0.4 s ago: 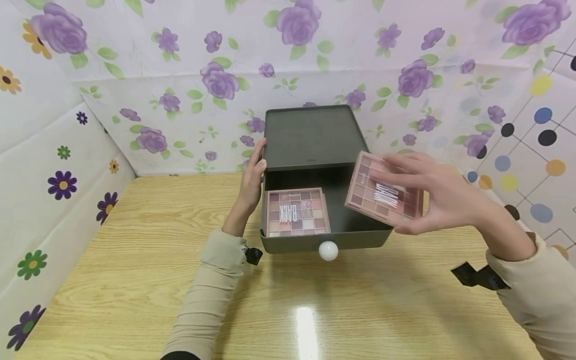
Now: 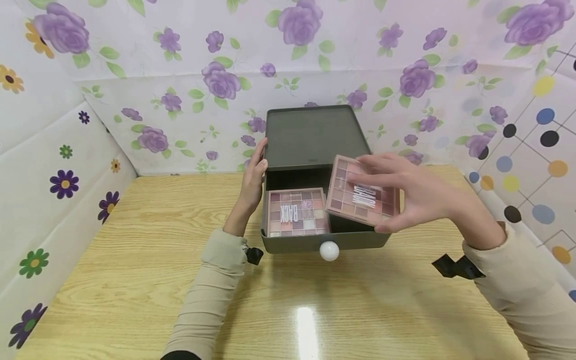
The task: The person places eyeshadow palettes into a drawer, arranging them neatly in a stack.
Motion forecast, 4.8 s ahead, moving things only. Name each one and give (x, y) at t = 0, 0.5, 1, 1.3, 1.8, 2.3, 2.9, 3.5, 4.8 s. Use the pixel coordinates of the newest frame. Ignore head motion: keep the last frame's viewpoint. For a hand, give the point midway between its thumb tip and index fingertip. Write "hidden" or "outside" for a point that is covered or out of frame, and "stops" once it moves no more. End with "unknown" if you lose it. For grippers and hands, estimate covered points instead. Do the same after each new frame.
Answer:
pink eyeshadow palette with white lettering: (362, 193) (332, 196) (305, 204) (296, 210) (298, 213) (298, 213) (300, 208) stops
right hand: (360, 204) (330, 205) (305, 214) (295, 216) (313, 199) (316, 198) (333, 226) (323, 253) (321, 239)

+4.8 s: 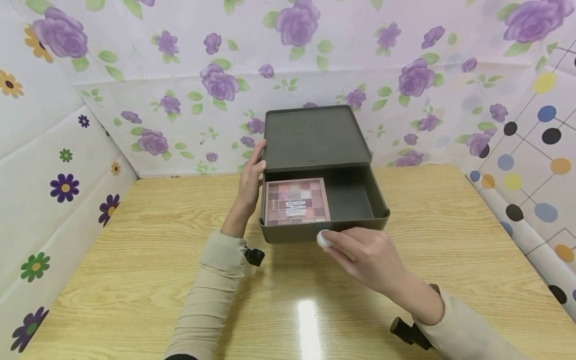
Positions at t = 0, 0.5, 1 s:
dark green drawer with white knob: (324, 206) (321, 195) (318, 184)
right hand: (320, 240) (316, 216) (315, 193)

